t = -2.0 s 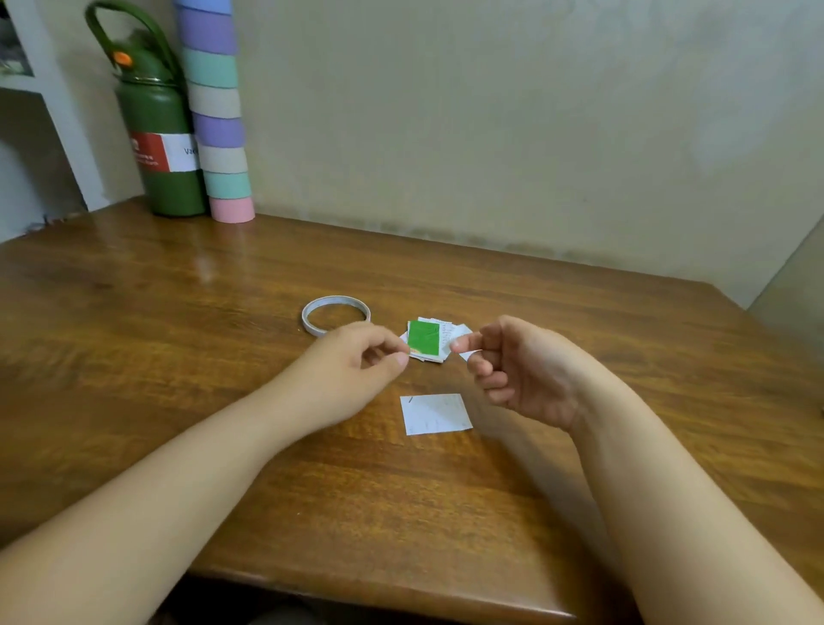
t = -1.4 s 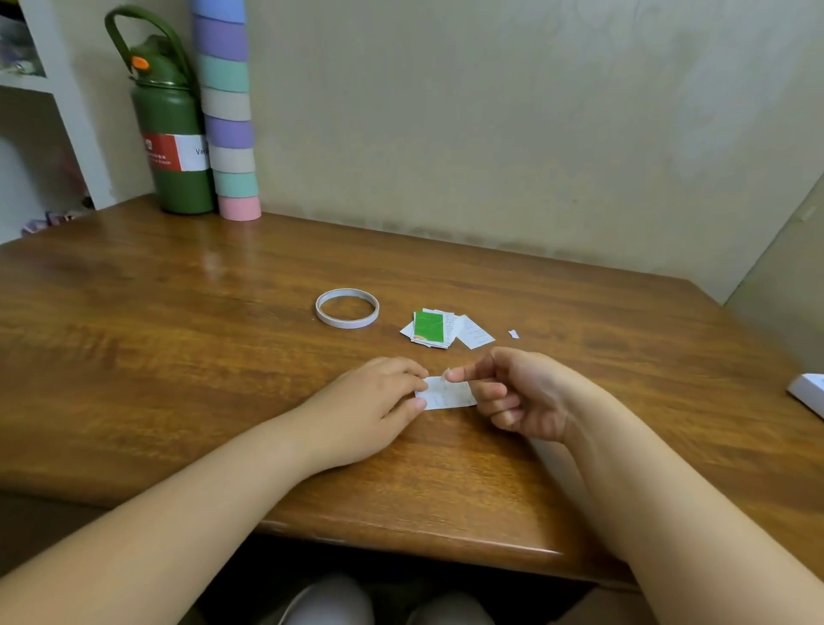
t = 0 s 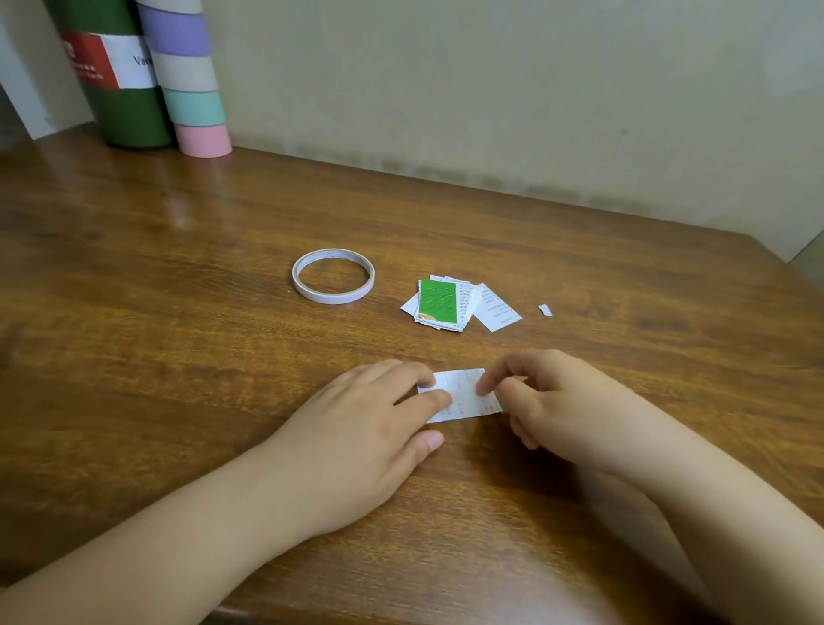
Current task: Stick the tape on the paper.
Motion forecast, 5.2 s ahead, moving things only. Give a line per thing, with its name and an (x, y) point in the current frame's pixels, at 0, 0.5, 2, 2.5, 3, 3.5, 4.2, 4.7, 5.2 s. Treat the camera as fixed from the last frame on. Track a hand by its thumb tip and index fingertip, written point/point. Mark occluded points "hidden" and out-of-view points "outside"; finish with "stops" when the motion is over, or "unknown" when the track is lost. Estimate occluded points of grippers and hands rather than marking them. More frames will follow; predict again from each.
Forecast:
printed paper slip with green back: (438, 302) (438, 302) (438, 302) (437, 301) (452, 302) (480, 362) (460, 389) stops
left hand: (435, 431)/(438, 409) (435, 429)/(438, 408) (433, 336)/(432, 339) (358, 287)/(353, 268) (388, 315)/(394, 305) (417, 373)/(425, 363) (411, 385)/(418, 380) (411, 391)/(421, 386) (416, 407)/(445, 392)
right hand: (496, 377)/(476, 399) (499, 395)/(463, 378) (494, 322)/(475, 325) (431, 319)/(435, 274) (461, 293)/(458, 296) (485, 333)/(509, 356) (470, 356)/(486, 382) stops

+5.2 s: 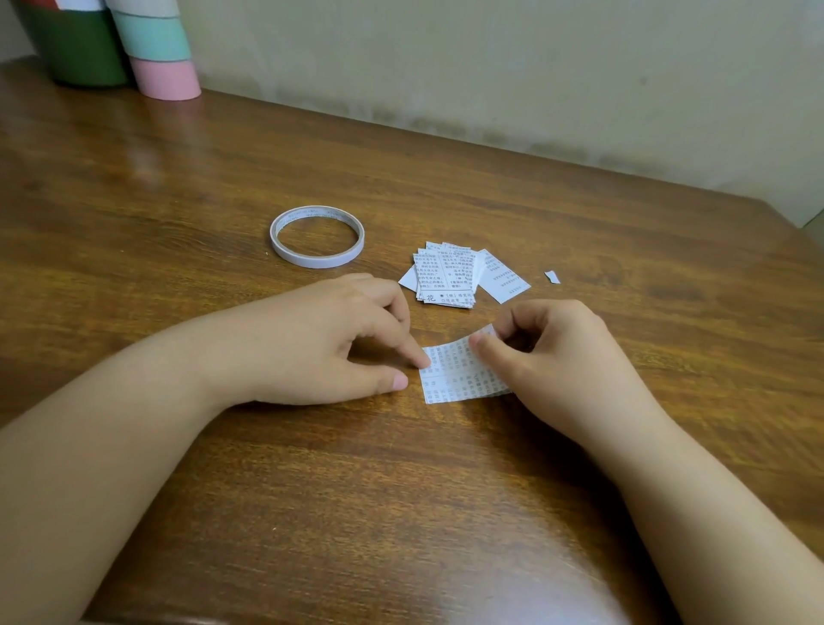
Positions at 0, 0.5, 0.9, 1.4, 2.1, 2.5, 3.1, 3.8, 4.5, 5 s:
white paper slip with faint print: hidden hidden (501, 300) (496, 174) hidden hidden hidden hidden hidden hidden
printed paper slip with green back: (463, 367) (464, 367) (497, 292) (505, 178) (492, 216) (490, 213) (488, 217) (483, 207) (487, 207) (489, 210)
left hand: (412, 385)/(444, 367) (420, 376)/(442, 370) (420, 297)/(423, 289) (462, 189)/(478, 188) (457, 202)/(474, 221) (452, 202)/(471, 224) (448, 206)/(474, 222) (443, 201)/(465, 216) (447, 203)/(467, 220) (466, 210)/(476, 231)
right hand: (472, 328)/(493, 360) (474, 350)/(502, 364) (518, 279)/(529, 308) (509, 182)/(528, 169) (494, 206)/(495, 217) (496, 202)/(509, 235) (490, 207)/(507, 249) (505, 201)/(534, 224) (511, 197)/(534, 225) (500, 200)/(517, 223)

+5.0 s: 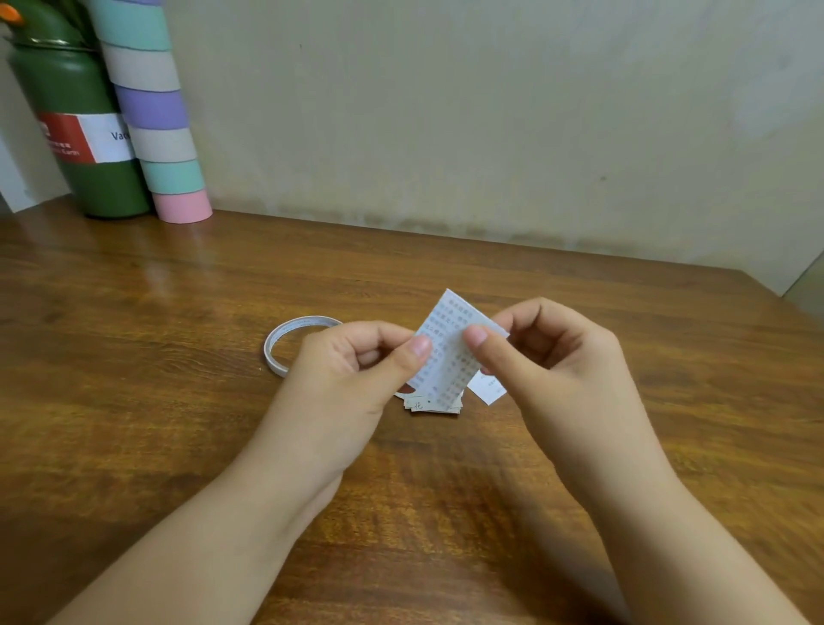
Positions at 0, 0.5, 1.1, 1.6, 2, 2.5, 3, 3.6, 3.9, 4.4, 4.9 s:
printed paper slip with green back: (452, 348) (468, 344) (459, 389) (442, 467) (438, 475) (430, 475) (426, 476) (431, 472) (446, 466) (552, 377) (529, 380)
thin white tape roll: (305, 347) (305, 347) (305, 347) (305, 347) (305, 347) (305, 347) (305, 347) (305, 347) (305, 347) (331, 349) (314, 344)
left hand: (433, 344)/(447, 357) (433, 342)/(452, 353) (438, 362)/(450, 381) (430, 437)/(433, 430) (429, 441)/(418, 433) (428, 439)/(417, 434) (430, 436)/(416, 433) (428, 434)/(417, 430) (443, 420)/(417, 423) (356, 356)/(348, 337) (336, 351)/(340, 352)
right hand: (465, 330)/(484, 349) (475, 321)/(496, 346) (441, 364)/(445, 386) (438, 436)/(490, 442) (436, 423)/(468, 418) (428, 428)/(460, 435) (417, 425)/(443, 438) (453, 409)/(482, 420) (435, 452)/(479, 430) (554, 353)/(581, 341) (533, 354)/(550, 321)

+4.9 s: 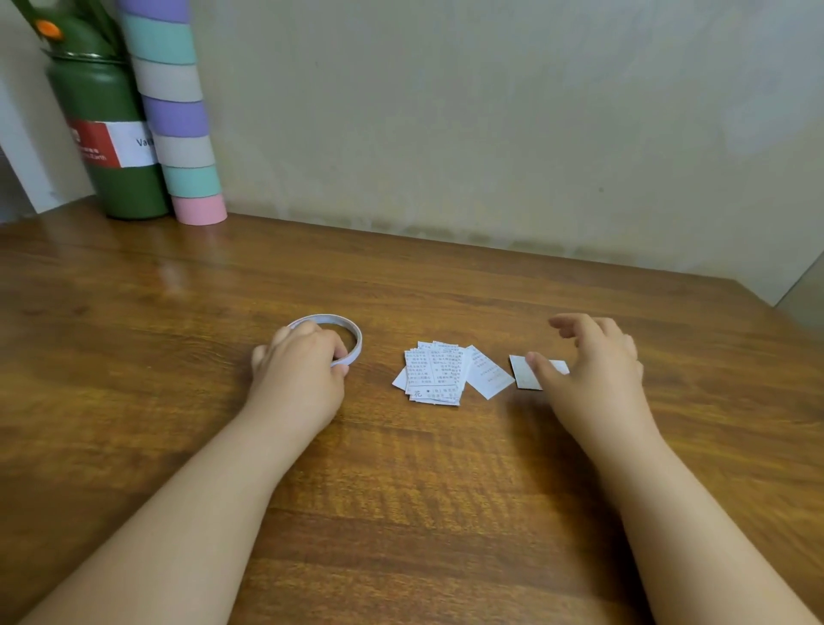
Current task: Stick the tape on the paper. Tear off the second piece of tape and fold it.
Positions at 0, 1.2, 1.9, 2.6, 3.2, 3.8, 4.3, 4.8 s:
thin white tape roll: (324, 340) (447, 337) (429, 322) (433, 330) (432, 346) (391, 324) (411, 362) (388, 382)
small piece of double-sided tape: hidden hidden hidden hidden hidden (479, 328) (455, 283) (463, 265)
left hand: (346, 347)/(349, 348) (447, 364)/(467, 327) (444, 358)/(458, 347) (445, 351)/(447, 358) (433, 354)/(428, 368) (387, 300)/(394, 313) (407, 314)/(426, 266) (407, 338)/(460, 296)
right hand: (530, 353)/(547, 322) (476, 332)/(467, 304) (454, 347)/(462, 339) (450, 339)/(445, 310) (437, 356)/(439, 359) (471, 329)/(475, 340) (452, 344)/(449, 276) (503, 346)/(450, 267)

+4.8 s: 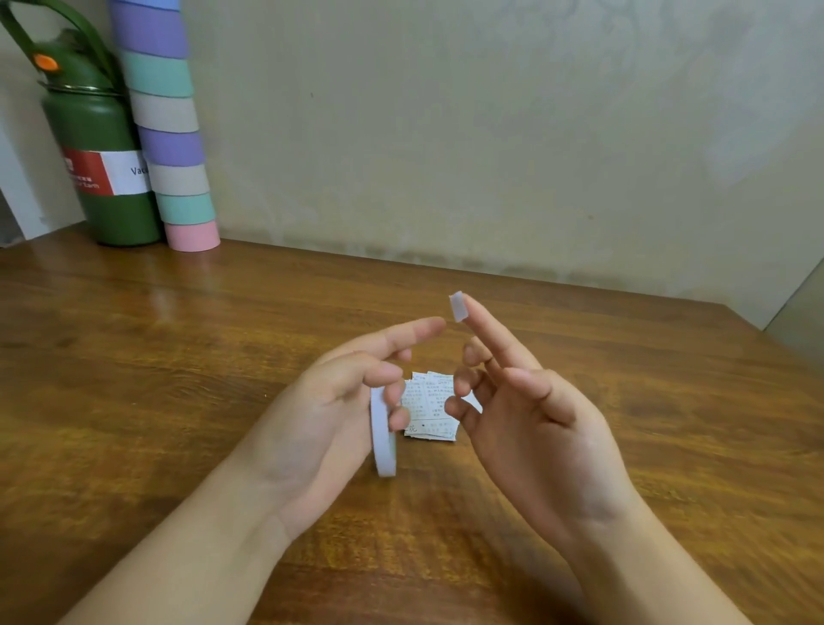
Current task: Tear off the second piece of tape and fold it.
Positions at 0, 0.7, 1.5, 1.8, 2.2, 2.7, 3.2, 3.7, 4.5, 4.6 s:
thin white tape roll: (382, 428) (378, 438) (374, 444) (388, 456) (396, 406) (383, 354) (394, 409) (390, 455) (390, 349) (388, 351)
small piece of double-sided tape: (458, 307) (407, 346) (449, 350) (463, 362) (467, 360) (468, 362) stops
left hand: (402, 381)/(456, 335) (419, 365)/(427, 361) (431, 364)/(459, 349) (447, 376)/(483, 361) (447, 390)/(484, 354) (452, 396)/(487, 356) (447, 389)/(489, 362) (442, 382)/(487, 357) (451, 397)/(491, 364) (452, 399)/(491, 368)
right hand: (501, 392)/(445, 306) (472, 404)/(404, 342) (472, 368)/(466, 361) (478, 365)/(474, 362) (470, 369)/(470, 372) (456, 374)/(456, 383) (460, 379)/(458, 387) stops

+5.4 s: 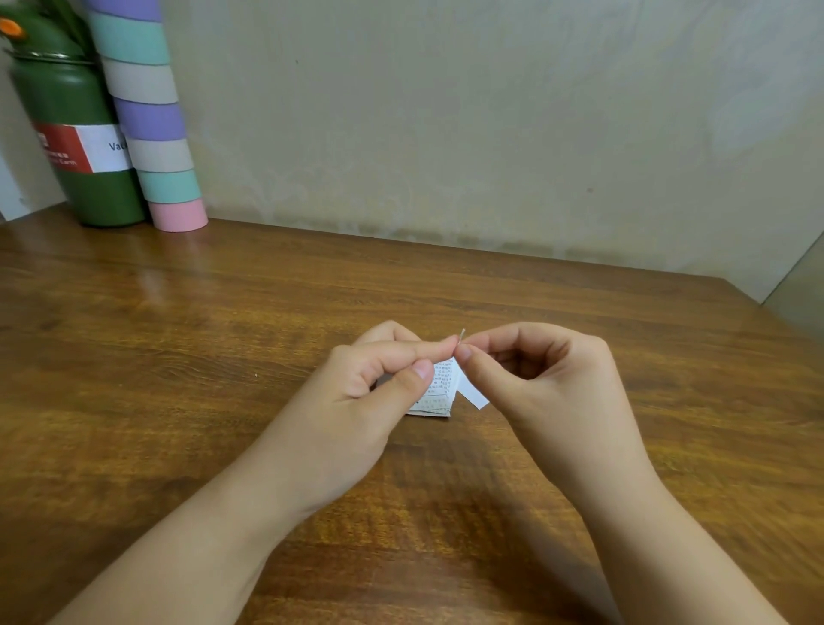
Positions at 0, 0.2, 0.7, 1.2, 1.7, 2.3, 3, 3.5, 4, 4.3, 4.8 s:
thin white tape roll: (384, 378) (385, 392) (383, 411) (380, 431) (379, 431) (370, 426) (360, 422) (347, 417) (335, 413) stops
paper slip with dense text: (436, 388) (436, 388) (436, 388) (436, 388) (436, 388) (436, 388) (436, 388) (436, 388) (436, 388) (413, 390) (417, 395)
small piece of double-sided tape: (461, 338) (460, 342) (461, 337) (460, 339) (460, 337) (460, 341) (435, 335) (411, 326) (401, 322) stops
small white tape backing scrap: hidden hidden hidden hidden hidden (466, 343) (519, 329) hidden hidden hidden hidden
left hand: (437, 360)/(482, 337) (442, 369)/(485, 340) (436, 362)/(481, 339) (431, 358)/(482, 329) (433, 360)/(481, 328) (430, 353)/(480, 335) (409, 331)/(451, 333) (378, 328)/(420, 326) (370, 322)/(409, 323) stops
right hand: (452, 348)/(455, 361) (450, 351)/(453, 367) (454, 349)/(453, 363) (456, 348)/(454, 363) (454, 350)/(455, 357) (467, 359)/(473, 366) (531, 327)/(526, 344) (558, 351)/(560, 354) (467, 373)/(465, 363) (412, 399)/(414, 353) (438, 377)/(436, 381)

